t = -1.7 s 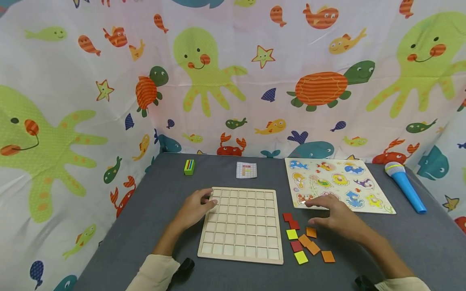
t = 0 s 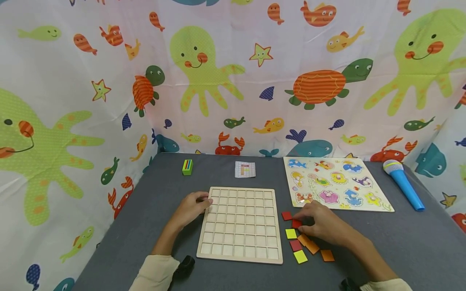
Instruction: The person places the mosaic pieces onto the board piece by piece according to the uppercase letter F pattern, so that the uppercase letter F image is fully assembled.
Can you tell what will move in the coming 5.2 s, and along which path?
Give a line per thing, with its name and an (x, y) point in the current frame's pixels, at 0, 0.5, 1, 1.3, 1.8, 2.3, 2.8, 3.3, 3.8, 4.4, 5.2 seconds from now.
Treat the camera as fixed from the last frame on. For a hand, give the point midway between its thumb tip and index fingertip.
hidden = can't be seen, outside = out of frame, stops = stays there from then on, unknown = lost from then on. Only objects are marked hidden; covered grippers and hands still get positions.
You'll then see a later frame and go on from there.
red square mosaic tile: (296, 223) (290, 218) (274, 211) (264, 207) (250, 203) (240, 200) (236, 199) stops
right hand: (294, 224) (288, 217) (274, 211) (265, 207) (252, 203) (243, 200) (237, 199) (235, 199) (233, 200) (233, 199) (247, 196)

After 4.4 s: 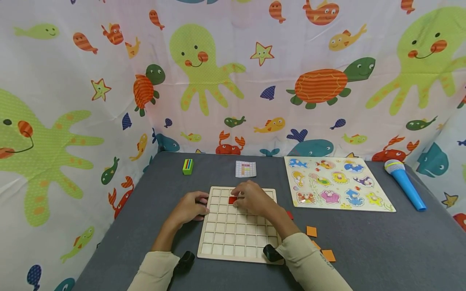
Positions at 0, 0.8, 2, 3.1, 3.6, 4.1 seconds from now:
red square mosaic tile: (290, 214) (290, 214) (290, 214) (289, 216) (287, 215) (277, 212)
right hand: (234, 199) (248, 196) (287, 209) (288, 215) (286, 214) (277, 211)

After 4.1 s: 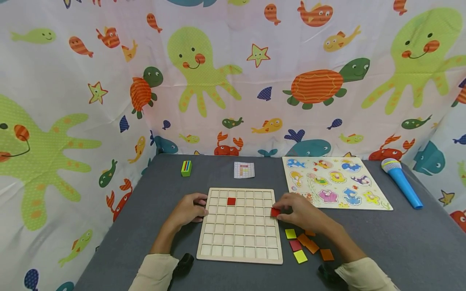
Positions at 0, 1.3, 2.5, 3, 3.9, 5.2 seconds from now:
red square mosaic tile: (275, 213) (253, 205) (241, 201) stops
right hand: (275, 212) (253, 204) (242, 200) (242, 200) (262, 206) (289, 235)

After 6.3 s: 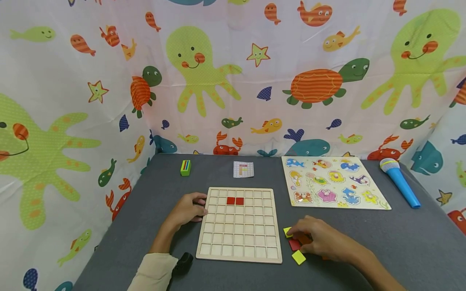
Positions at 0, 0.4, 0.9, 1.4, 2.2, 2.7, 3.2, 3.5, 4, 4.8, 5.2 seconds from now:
red square mosaic tile: (295, 244) (295, 244) (294, 240) (283, 228) (267, 211) (258, 205) (253, 202) (251, 201) stops
right hand: (292, 242) (293, 245) (291, 241) (282, 227) (267, 211) (258, 205) (255, 202) (253, 200) (249, 199) (254, 199) (262, 201)

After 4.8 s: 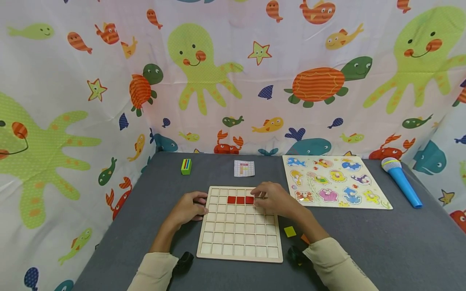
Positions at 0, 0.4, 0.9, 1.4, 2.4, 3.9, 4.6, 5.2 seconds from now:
orange square mosaic tile: hidden (311, 230) (311, 230) (311, 230) (311, 229) (290, 216) (266, 208) (245, 205)
right hand: (254, 198) (263, 201) (282, 205) (298, 214) (310, 228) (289, 216) (267, 208) (246, 205)

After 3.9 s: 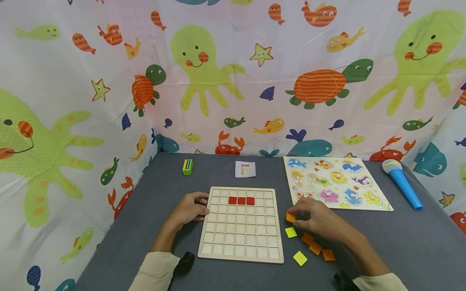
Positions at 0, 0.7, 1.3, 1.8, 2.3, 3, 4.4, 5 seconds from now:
orange square mosaic tile: (291, 217) (267, 208) (246, 205) (237, 206) (233, 207) stops
right hand: (290, 217) (268, 208) (247, 205) (238, 205) (234, 206) (233, 207) (257, 213) (283, 223)

